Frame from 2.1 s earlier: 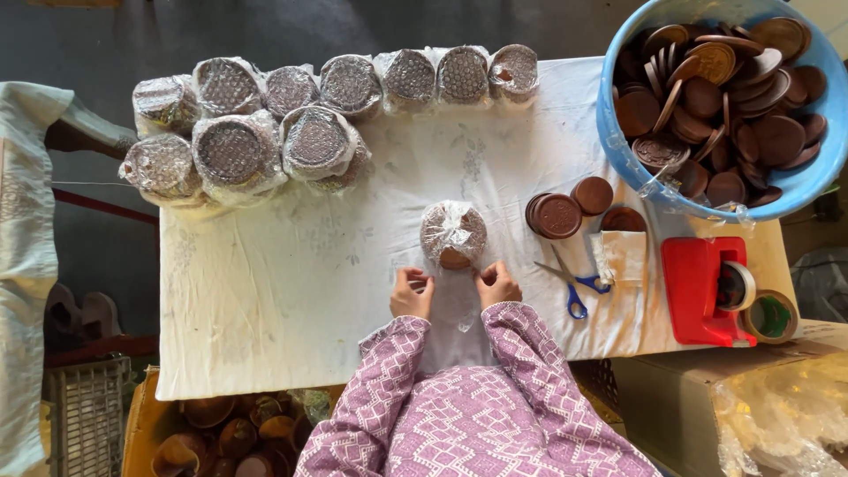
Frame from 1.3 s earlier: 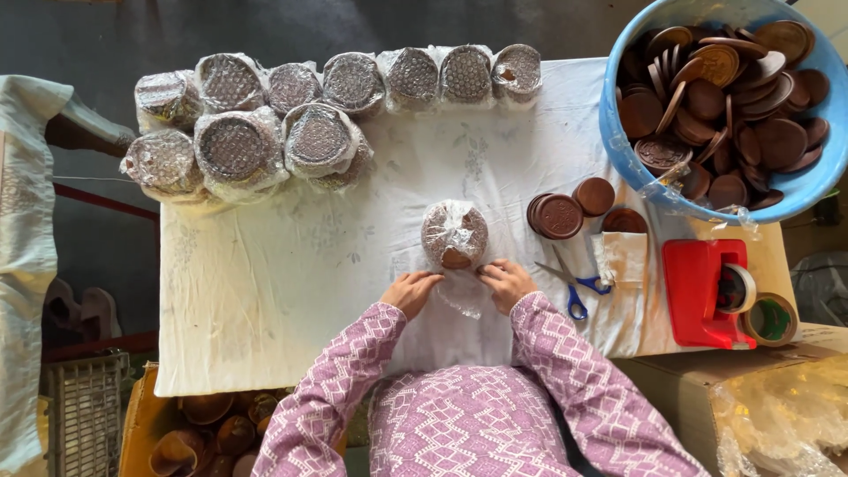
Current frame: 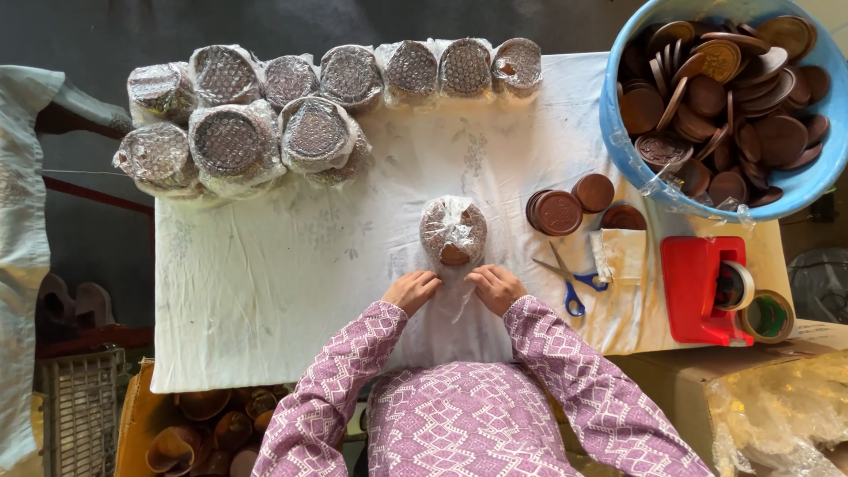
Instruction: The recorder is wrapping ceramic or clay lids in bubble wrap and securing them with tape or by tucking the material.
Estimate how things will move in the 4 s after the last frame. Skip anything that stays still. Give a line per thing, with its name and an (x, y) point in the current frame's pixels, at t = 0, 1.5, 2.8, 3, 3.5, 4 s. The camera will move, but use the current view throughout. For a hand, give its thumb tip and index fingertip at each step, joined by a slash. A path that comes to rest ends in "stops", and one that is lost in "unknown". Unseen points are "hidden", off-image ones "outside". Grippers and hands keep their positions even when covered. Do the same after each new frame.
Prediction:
left hand: (431, 291)/(438, 282) (477, 291)/(467, 291) (433, 275)/(418, 271) (438, 277)/(435, 270) (428, 288)/(441, 276) (440, 291)/(446, 287)
right hand: (476, 285)/(468, 276) (493, 298)/(492, 294) (482, 282)/(470, 275) (482, 284)/(472, 275) (477, 286)/(471, 278) (478, 289)/(466, 280)

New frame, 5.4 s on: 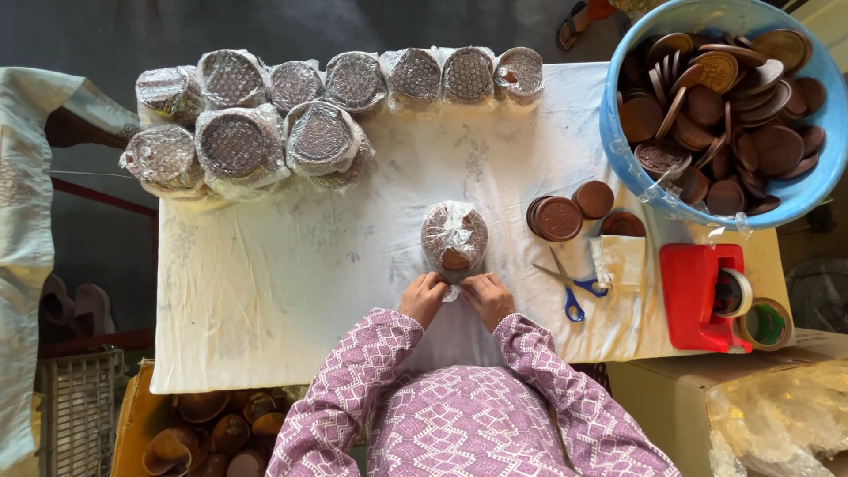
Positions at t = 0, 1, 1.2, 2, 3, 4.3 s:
left hand: (443, 295)/(446, 288) (447, 284)/(447, 277) (447, 277)/(447, 271) (451, 261)/(445, 256) (454, 254)/(453, 249) (453, 242)/(461, 225)
right hand: (464, 291)/(465, 283) (468, 282)/(466, 275) (467, 282)/(465, 272) (463, 271)/(470, 263) (462, 256)/(465, 246) (463, 241)/(472, 239)

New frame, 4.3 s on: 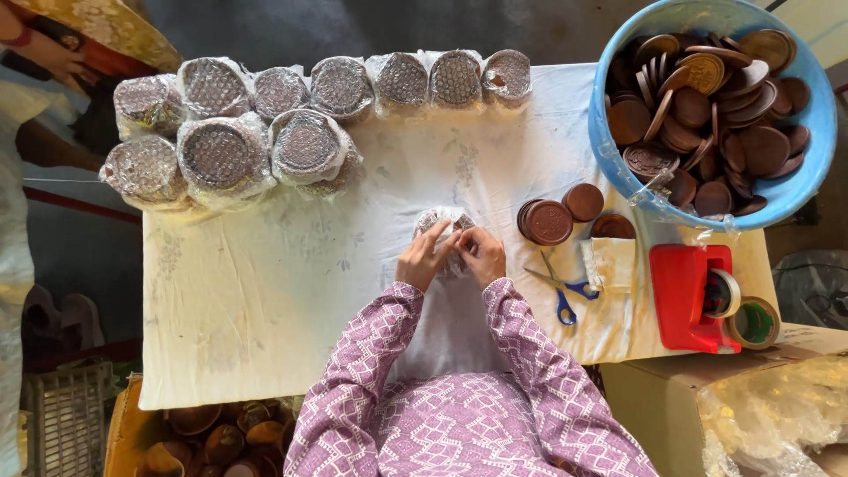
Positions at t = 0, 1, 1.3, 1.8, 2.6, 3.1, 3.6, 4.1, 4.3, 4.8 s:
strip of clear tape: hidden hidden hidden hidden (740, 335) (744, 336) (751, 335) (747, 361) stops
left hand: (445, 245)/(453, 228) (442, 238)/(419, 215) (447, 242)/(407, 212) (450, 242)/(412, 212) (450, 243)/(417, 207) (454, 243)/(422, 208) (454, 243)/(424, 211) stops
right hand: (455, 244)/(463, 241) (449, 241)/(458, 235) (449, 241)/(471, 231) (475, 236)/(485, 238) (742, 347)/(751, 348) (744, 339)/(746, 343) (760, 344)/(759, 345) (753, 374)/(764, 367) (743, 370)/(760, 372) (742, 366)/(762, 362)

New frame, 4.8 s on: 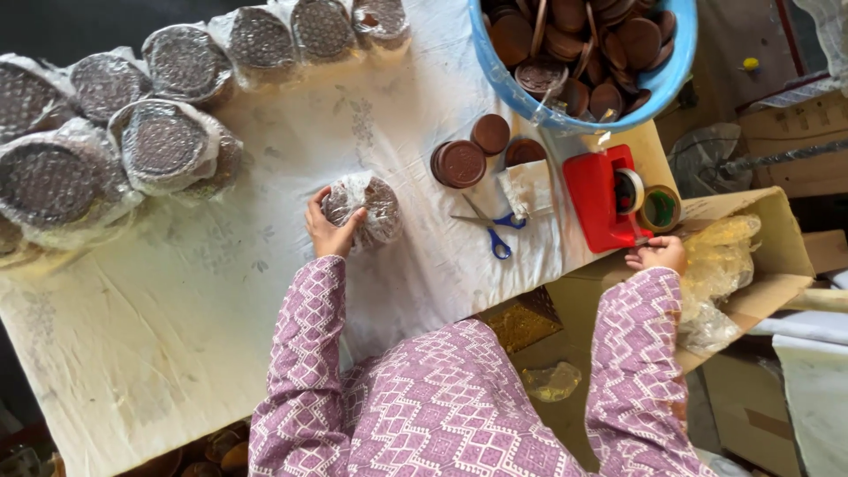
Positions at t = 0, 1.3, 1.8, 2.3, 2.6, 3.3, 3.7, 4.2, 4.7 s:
bubble-wrapped clay pot: (362, 209) (357, 217) (366, 212) (360, 216) (345, 217) (339, 211) (340, 210) (348, 212) (349, 213)
strip of clear tape: (640, 238) (645, 247) (593, 236) (529, 222) (358, 200) (354, 202) hidden hidden hidden
right hand: (640, 248)/(654, 240) (642, 252)/(661, 245) (648, 255)/(657, 250) (534, 227)/(550, 216) (369, 220)/(369, 203) (362, 215)/(365, 193) (361, 213)/(365, 191) (369, 211)/(391, 196) (361, 214)/(381, 188)

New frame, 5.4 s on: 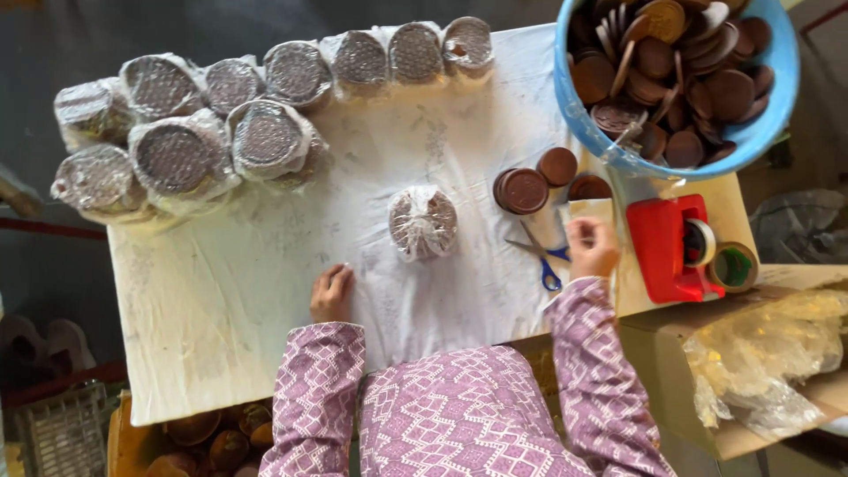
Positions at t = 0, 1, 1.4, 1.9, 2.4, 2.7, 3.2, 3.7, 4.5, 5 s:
crumpled clear tape scrap: (623, 142) (634, 157) (644, 166) (661, 186) (525, 228) (442, 249) (419, 249) (450, 245) (442, 249) (451, 261)
left hand: (350, 276)/(347, 270) (391, 278)/(388, 271) (392, 279)/(390, 271) (397, 279)/(395, 271) (420, 271)/(416, 264) (434, 252)/(437, 246) (422, 252)/(418, 240) (449, 259)/(445, 241) (434, 257)/(432, 249) (451, 272)/(447, 244)
right hand: (574, 222)/(578, 222) (642, 170)/(645, 161) (658, 176)/(657, 166) (668, 189)/(675, 180) (536, 222)/(541, 215) (449, 250)/(448, 242) (436, 273)/(431, 250) (456, 242)/(463, 237) (458, 257)/(447, 252) (463, 263)/(457, 252)

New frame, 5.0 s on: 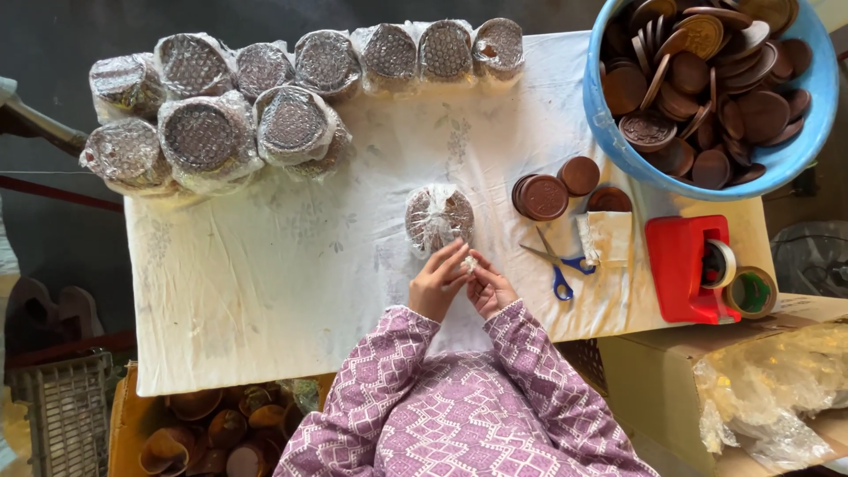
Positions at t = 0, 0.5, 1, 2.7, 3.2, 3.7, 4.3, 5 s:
left hand: (469, 275)/(467, 247) (460, 273)/(458, 265) (465, 283)/(471, 271) unknown
right hand: (480, 266)/(475, 254) (473, 277)/(467, 266) (483, 269)/(476, 262) (418, 238)/(427, 199) (419, 238)/(429, 200) (426, 232)/(436, 193) (432, 216)/(457, 182) (439, 217)/(457, 184)

